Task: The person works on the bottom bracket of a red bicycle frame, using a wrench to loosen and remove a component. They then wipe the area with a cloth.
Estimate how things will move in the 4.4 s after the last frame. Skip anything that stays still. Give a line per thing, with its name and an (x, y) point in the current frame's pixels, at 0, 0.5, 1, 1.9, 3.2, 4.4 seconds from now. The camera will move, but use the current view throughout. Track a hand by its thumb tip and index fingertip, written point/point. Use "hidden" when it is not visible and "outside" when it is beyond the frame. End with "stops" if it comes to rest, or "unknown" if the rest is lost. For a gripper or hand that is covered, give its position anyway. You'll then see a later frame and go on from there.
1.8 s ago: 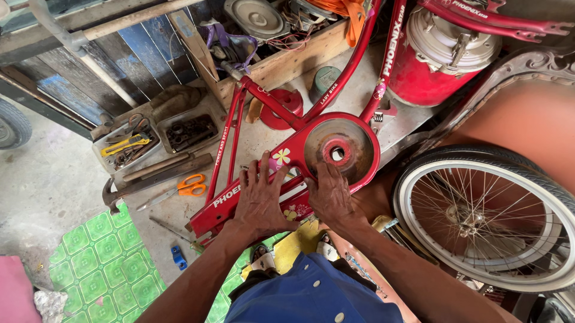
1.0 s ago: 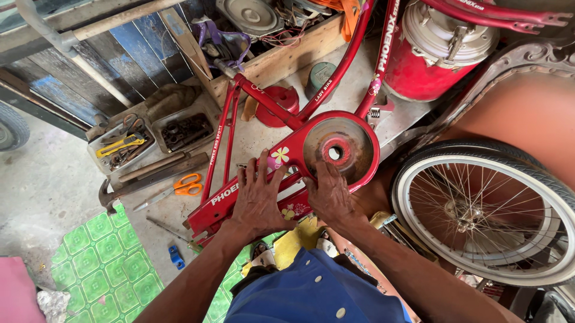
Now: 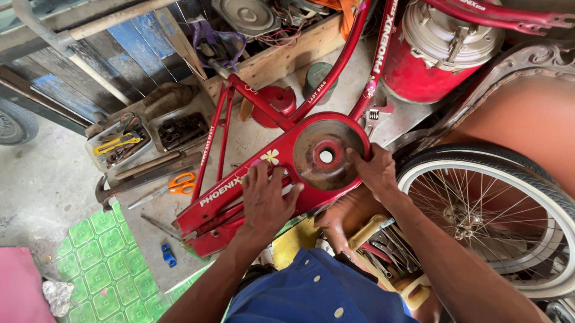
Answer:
red chain guard: (283, 161) (287, 161) (289, 160) (294, 134) (279, 157) (281, 155)
left hand: (302, 188)/(283, 175) (307, 176)/(291, 172) (310, 175)/(295, 172) (310, 141)/(300, 145) (292, 169)/(278, 171) (300, 168)/(282, 165)
right hand: (348, 151)/(359, 151) (352, 149)/(353, 145) (356, 146)/(360, 139) (368, 99)/(372, 93) (352, 142)/(352, 139) (352, 141)/(353, 135)

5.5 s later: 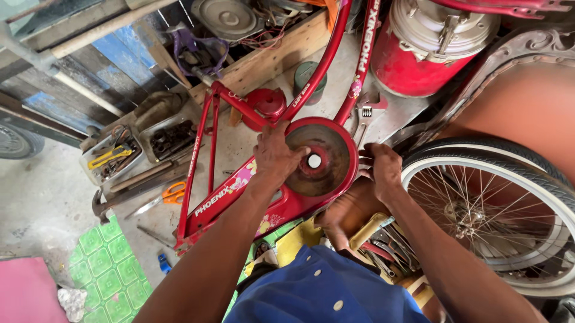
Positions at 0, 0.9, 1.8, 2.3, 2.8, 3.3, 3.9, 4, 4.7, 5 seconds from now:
red chain guard: (279, 189) (287, 179) (272, 184) (270, 181) stops
black bottom bracket bearing cup: hidden hidden (362, 92) (335, 99) (330, 145) (295, 159) stops
left hand: (308, 151)/(286, 120) (312, 146)/(291, 116) (296, 150)/(277, 126) (291, 148)/(273, 123) (290, 148)/(273, 126) (291, 150)/(273, 122) (287, 151)/(274, 121) stops
right hand: (376, 143)/(364, 147) (330, 149)/(334, 132) (358, 104)/(368, 88) (330, 114)/(341, 97) (326, 159)/(333, 139) (298, 169)/(300, 141) (294, 172)/(289, 149) (295, 171)/(289, 148) (286, 171)/(283, 149) (287, 172)/(291, 149)

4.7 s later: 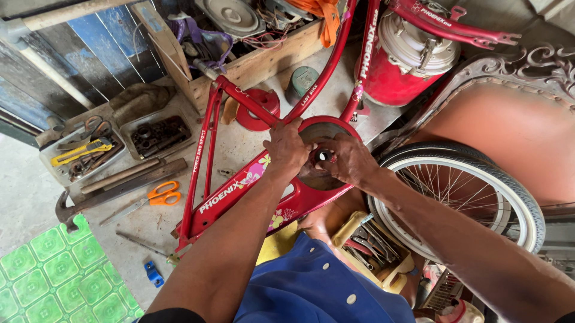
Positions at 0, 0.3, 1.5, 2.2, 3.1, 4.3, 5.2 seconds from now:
left hand: (312, 149)/(298, 119) (312, 149)/(299, 119) (313, 149)/(299, 119) (310, 150)/(299, 120) (310, 149)/(300, 119) (312, 146)/(289, 123) (313, 150)/(293, 130)
right hand: (319, 168)/(314, 147) (319, 169)/(321, 148) (322, 168)/(316, 146) (326, 164)/(315, 145) (324, 168)/(325, 148) stops

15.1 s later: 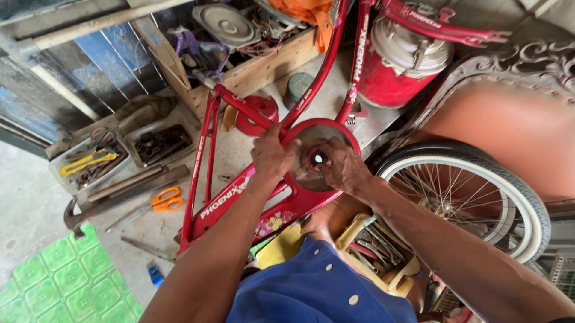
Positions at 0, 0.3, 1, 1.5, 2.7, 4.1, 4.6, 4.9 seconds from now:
left hand: (298, 142)/(281, 125) (283, 159)/(271, 159) (300, 227)/(281, 205) (302, 227)/(290, 200) (299, 229)/(288, 197) stops

